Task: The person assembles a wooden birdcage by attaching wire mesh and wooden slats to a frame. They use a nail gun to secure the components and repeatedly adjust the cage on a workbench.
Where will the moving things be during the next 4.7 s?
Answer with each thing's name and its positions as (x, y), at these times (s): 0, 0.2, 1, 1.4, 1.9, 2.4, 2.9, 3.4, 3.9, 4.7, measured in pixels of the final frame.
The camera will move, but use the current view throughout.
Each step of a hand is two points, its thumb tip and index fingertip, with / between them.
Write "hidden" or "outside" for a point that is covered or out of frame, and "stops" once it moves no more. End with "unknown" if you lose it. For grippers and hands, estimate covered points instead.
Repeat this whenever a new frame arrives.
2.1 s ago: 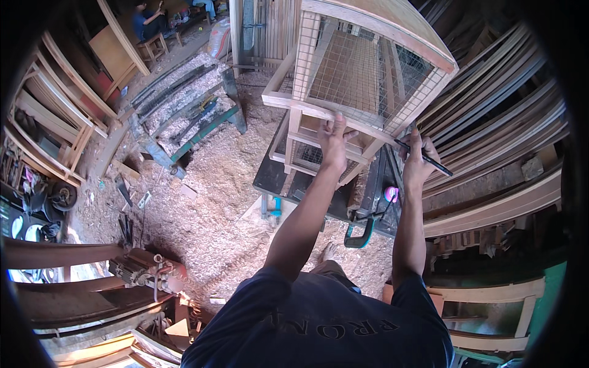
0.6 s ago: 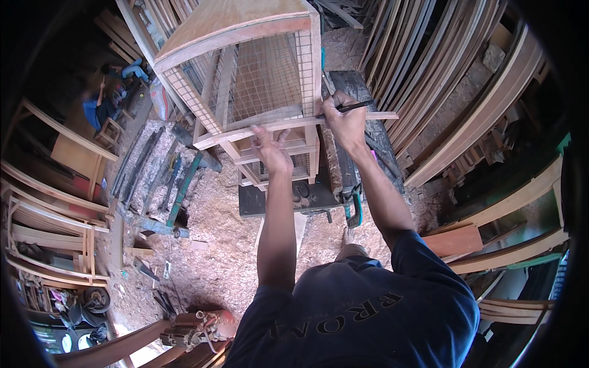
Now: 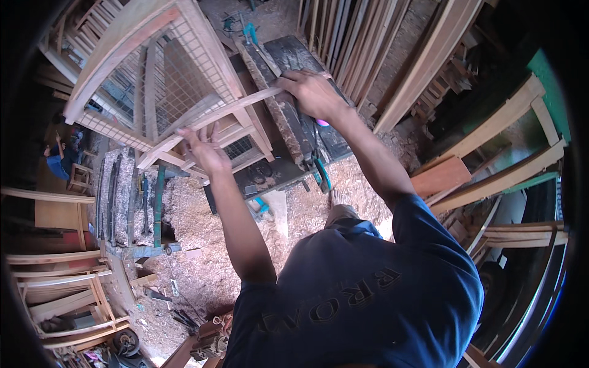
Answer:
thin wooden slat: (225, 110) (265, 124) (335, 108) (313, 113) (332, 88) (329, 68) (303, 47) (286, 40) (290, 38) (294, 39)
black marker pen: (299, 82) (307, 85) (387, 114) (371, 123) (352, 134) (334, 144) (334, 144) hidden hidden hidden
dark hand saw: hidden (318, 111) (318, 111) (318, 111) (318, 103) (365, 75) (361, 62) (307, 31) (301, 36) (299, 35)
left hand: (180, 132)/(187, 129) (222, 158)/(225, 155) (352, 147)/(346, 143) (336, 142)/(331, 145) (339, 118)/(333, 114) (339, 82)/(335, 83) (309, 57)/(306, 59) (290, 46)/(286, 44) (292, 41)/(290, 41) (293, 38)/(292, 42)
right hand: (282, 98)/(277, 83) (315, 108)/(310, 97) (375, 111)/(371, 105) (341, 141)/(331, 131) (352, 124)/(347, 115) (382, 90)/(384, 91) (381, 71)/(381, 72) (334, 29)/(332, 30) (323, 26)/(321, 28) (318, 20)/(318, 23)

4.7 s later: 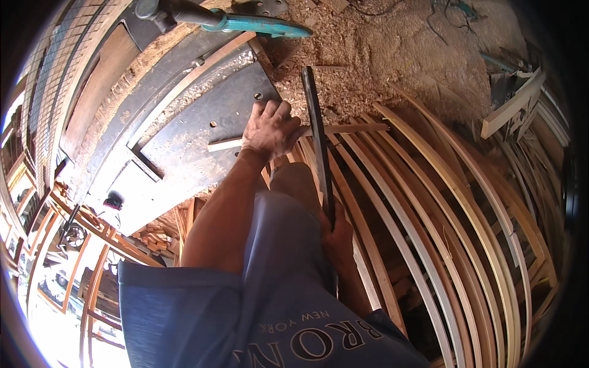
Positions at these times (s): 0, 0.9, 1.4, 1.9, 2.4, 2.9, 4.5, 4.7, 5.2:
thin wooden slat: (299, 132) (295, 133) (300, 131) (303, 131) (304, 130) (302, 128) hidden hidden (222, 148)
dark hand saw: (318, 143) (317, 143) (320, 154) (326, 183) (325, 180) (314, 136) (309, 116) (314, 114) (341, 140)
left hand: (304, 131)/(295, 124) (298, 133)/(302, 125) (295, 132)/(298, 123) (297, 135)/(297, 123) (298, 139)/(298, 126) (289, 133)/(297, 124) (230, 146)/(229, 137) (235, 156)/(239, 145) (280, 144)/(299, 134)
right hand: (323, 214)/(332, 198) (329, 221)/(338, 205) (328, 226)/(338, 211) (330, 241)/(340, 223) (333, 238)/(342, 216) (325, 217)/(337, 199) (283, 125)/(286, 127) (290, 124)/(293, 125) (321, 145)/(318, 147)

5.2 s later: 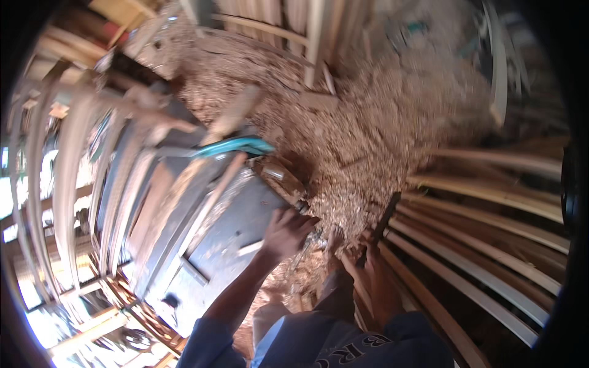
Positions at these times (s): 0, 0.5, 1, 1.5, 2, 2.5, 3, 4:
thin wooden slat: (252, 247) outside (222, 365) (180, 348) hidden hidden hidden hidden
dark hand saw: (383, 224) (262, 270) (196, 307) (178, 293) (177, 299) (209, 319) (214, 284) hidden
left hand: (304, 238)/(315, 223) (209, 350)/(203, 343) (218, 361)/(220, 359) (181, 345)/(183, 343) (158, 329)/(160, 327) (127, 299)/(129, 297) (102, 281)/(104, 278) (127, 273)/(131, 275)
right hand: (366, 237)/(364, 240) (288, 292)/(284, 282) (199, 290)/(181, 293) (200, 294)/(172, 287) (200, 320)/(176, 301) (218, 347)/(219, 346) (214, 306)/(225, 308) (148, 258)/(150, 257)

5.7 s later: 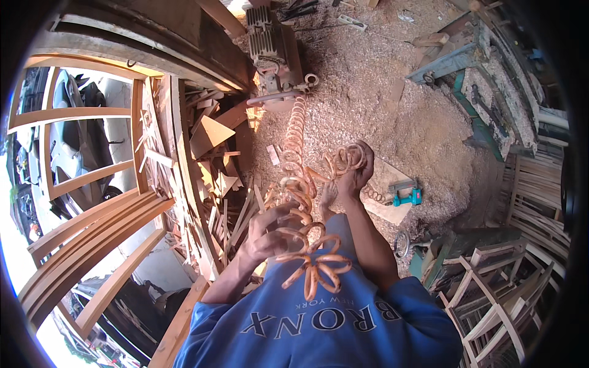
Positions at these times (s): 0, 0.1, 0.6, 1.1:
orange coiled air hose: (304, 189) (306, 187) (315, 209) (302, 199)
left hand: (288, 237)/(280, 218) (307, 227)/(306, 203) (310, 256)/(327, 246) (300, 243)/(302, 222)
right hand: (355, 148)/(355, 139) (384, 173)/(383, 167) (347, 235)/(348, 211) (328, 210)/(316, 201)

